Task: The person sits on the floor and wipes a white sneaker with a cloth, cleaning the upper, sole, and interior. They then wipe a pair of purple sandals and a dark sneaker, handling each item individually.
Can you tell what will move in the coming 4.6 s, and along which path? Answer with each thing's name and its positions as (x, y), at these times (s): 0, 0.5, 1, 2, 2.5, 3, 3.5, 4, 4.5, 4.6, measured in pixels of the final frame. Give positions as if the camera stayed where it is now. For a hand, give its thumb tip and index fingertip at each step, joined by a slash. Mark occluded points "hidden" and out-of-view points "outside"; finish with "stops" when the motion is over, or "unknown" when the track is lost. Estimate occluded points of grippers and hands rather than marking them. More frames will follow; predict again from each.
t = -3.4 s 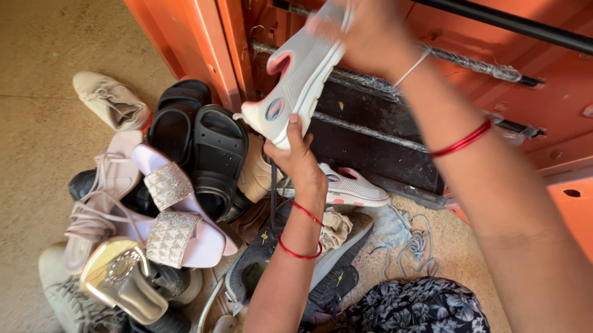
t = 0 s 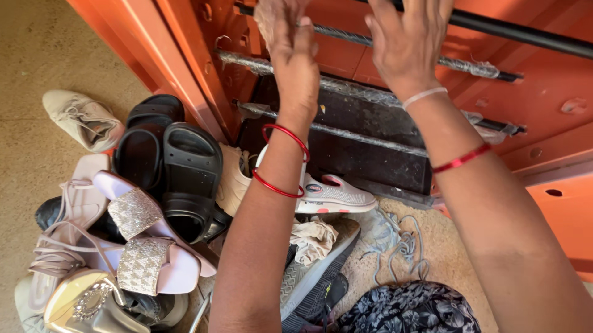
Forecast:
white slip-on sneaker with pink lining: (289, 176) (289, 176) (289, 176) (289, 176) (282, 209) (271, 208) (285, 219) (201, 148) hidden hidden
left hand: (307, 26)/outside (296, 10)/outside (293, 7)/outside (263, 48)/(264, 40) (273, 204)/(264, 174) (257, 199)/(252, 198) (265, 150)/(257, 154) (235, 47)/(227, 10) (243, 4)/(256, 33) (239, 5)/(253, 31)

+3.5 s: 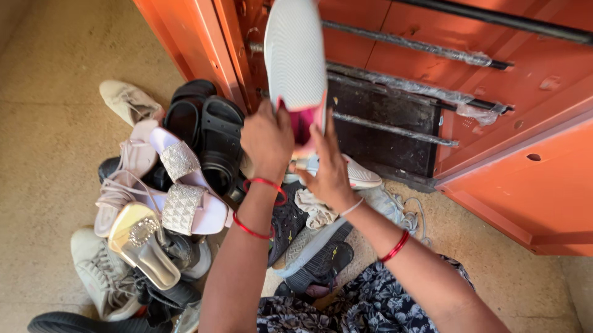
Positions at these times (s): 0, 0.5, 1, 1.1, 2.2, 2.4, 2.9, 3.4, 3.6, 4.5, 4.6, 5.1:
white slip-on sneaker with pink lining: (296, 74) outside hidden hidden hidden hidden hidden hidden hidden hidden hidden hidden
white slip-on sneaker with pink lining: (352, 174) (352, 174) (352, 174) (352, 174) (352, 174) (352, 174) (353, 171) (350, 178) (321, 179) (295, 205) (292, 204) (300, 203)
crumpled beige cloth: (315, 208) (315, 208) (315, 208) (315, 208) (315, 208) (315, 208) (325, 213) (371, 187) (359, 185) (320, 180) (323, 187) (323, 186)
left hand: (282, 107)/(275, 112) (263, 16)/outside outside/(278, 10) outside/(276, 8) (289, 161)/(284, 148) (306, 181)/(298, 170) (331, 176)/(323, 151) (329, 192)/(330, 182) (299, 205)/(299, 199) (308, 220)/(293, 215) (305, 216)/(295, 218) (281, 200)/(267, 194)
right hand: (292, 168)/(315, 126) (277, 25)/outside outside outside/(288, 1) (317, 171)/(320, 155) (329, 193)/(332, 180) (331, 215)/(325, 204) (381, 191)/(382, 180) (372, 190)/(372, 177) (322, 206)/(321, 190) (316, 213)/(316, 195) (324, 208)/(327, 202)

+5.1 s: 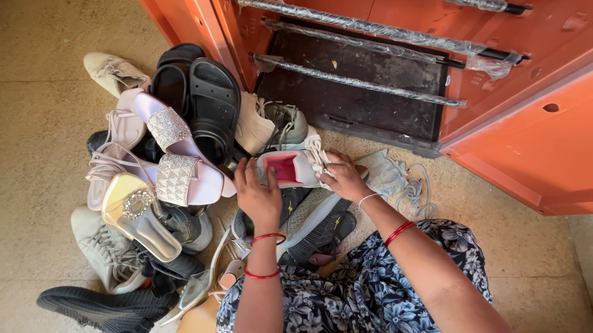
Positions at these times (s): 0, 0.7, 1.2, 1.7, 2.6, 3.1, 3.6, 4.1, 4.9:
white slip-on sneaker with pink lining: (292, 168) (302, 191) (305, 201) (283, 201) (313, 174) (303, 180) (306, 178) (299, 179) (286, 185)
crumpled beige cloth: (316, 155) (326, 171) (296, 172) (299, 171) (277, 175) (322, 147) (301, 160) (301, 162) (323, 160)
left hand: (273, 169)/(258, 164) (287, 191)/(251, 180) (293, 209)/(260, 181) (278, 211)/(247, 185) (291, 198)/(265, 178) (297, 198)/(266, 175) stops
right hand: (318, 177)/(321, 171) (322, 175)/(329, 167) (287, 170)/(293, 161) (292, 174)/(292, 161) (285, 182)/(280, 166) (340, 160)/(327, 146) (309, 175)/(298, 161) (306, 185)/(316, 153) (328, 135)/(330, 134)

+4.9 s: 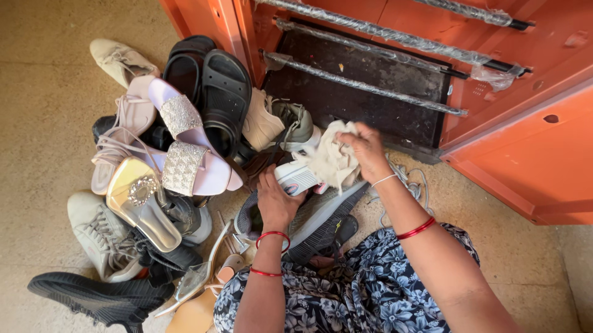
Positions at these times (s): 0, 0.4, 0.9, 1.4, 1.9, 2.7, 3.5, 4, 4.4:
white slip-on sneaker with pink lining: (301, 175) (290, 173) (308, 171) (316, 171) (311, 172) (327, 165) (325, 163) (314, 170) (321, 167)
crumpled beige cloth: (334, 155) (318, 157) (311, 168) (309, 167) (332, 149) (280, 171) (291, 176) (343, 145) (311, 161)
left hand: (305, 191)/(272, 165) (302, 188)/(273, 163) (305, 192)/(274, 164) (304, 194)/(274, 164) (306, 192)/(274, 166) (296, 186)/(259, 158) (296, 193)/(275, 161) (305, 193)/(278, 165) (306, 197)/(282, 163)
right hand: (340, 132)/(342, 131) (336, 120)/(333, 121) (319, 168)/(318, 157) (320, 179)/(310, 165) (348, 165)/(335, 157) (291, 188)/(279, 184) (306, 196)/(292, 188) (354, 168)/(345, 155) (319, 181)/(306, 176)

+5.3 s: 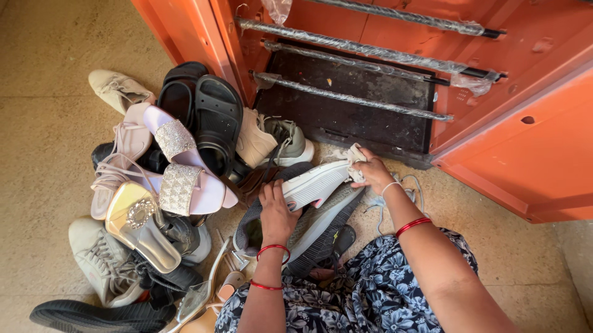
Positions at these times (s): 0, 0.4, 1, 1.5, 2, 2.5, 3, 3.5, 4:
white slip-on sneaker with pink lining: (315, 183) (309, 173) (286, 185) (281, 188) (282, 198) (294, 193) (293, 204) (294, 193) (297, 189)
crumpled beige cloth: (353, 162) (332, 147) (302, 165) (282, 181) (291, 196) (275, 200) (304, 175) (266, 188) (257, 192)
left hand: (299, 208)/(279, 179) (316, 207)/(284, 181) (299, 200)/(270, 182) (298, 200)/(279, 180) (278, 218)/(262, 192) (277, 220)/(264, 197) (278, 212)/(266, 199) (252, 207)/(257, 199) (252, 209)/(261, 204)
right hand: (354, 165)/(355, 150) (340, 158)/(331, 144) (309, 180)/(301, 155) (294, 192)/(283, 173) (305, 205)/(289, 197) (281, 205)/(272, 196) (303, 185)/(298, 177) (276, 201)/(268, 191) (265, 208)/(256, 197)

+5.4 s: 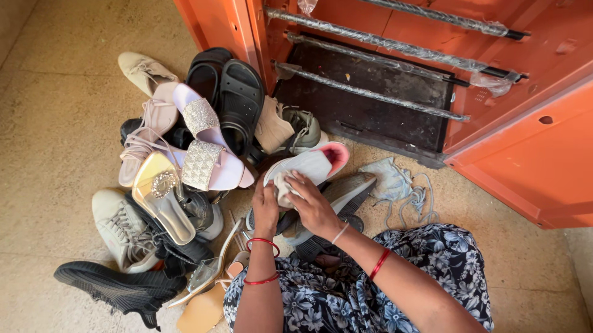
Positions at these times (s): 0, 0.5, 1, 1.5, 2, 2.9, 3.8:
white slip-on sneaker with pink lining: (308, 168) (316, 174) (326, 170) (293, 174) (283, 176) (295, 168) (294, 172)
crumpled beige cloth: (285, 186) (322, 159) (300, 178) (264, 177) (299, 160) (267, 182) (283, 178)
left hand: (269, 182)/(271, 172) (312, 205)/(287, 166) (303, 201)/(290, 173) (270, 200)/(248, 178) (280, 197)/(248, 176) (279, 194)/(245, 179) (271, 192)/(248, 184)
right hand: (297, 202)/(289, 195) (327, 164)/(319, 150) (313, 189)/(296, 173) (283, 191)/(262, 178) (310, 180)/(294, 161) (292, 195)/(270, 189) (298, 194)/(280, 188)

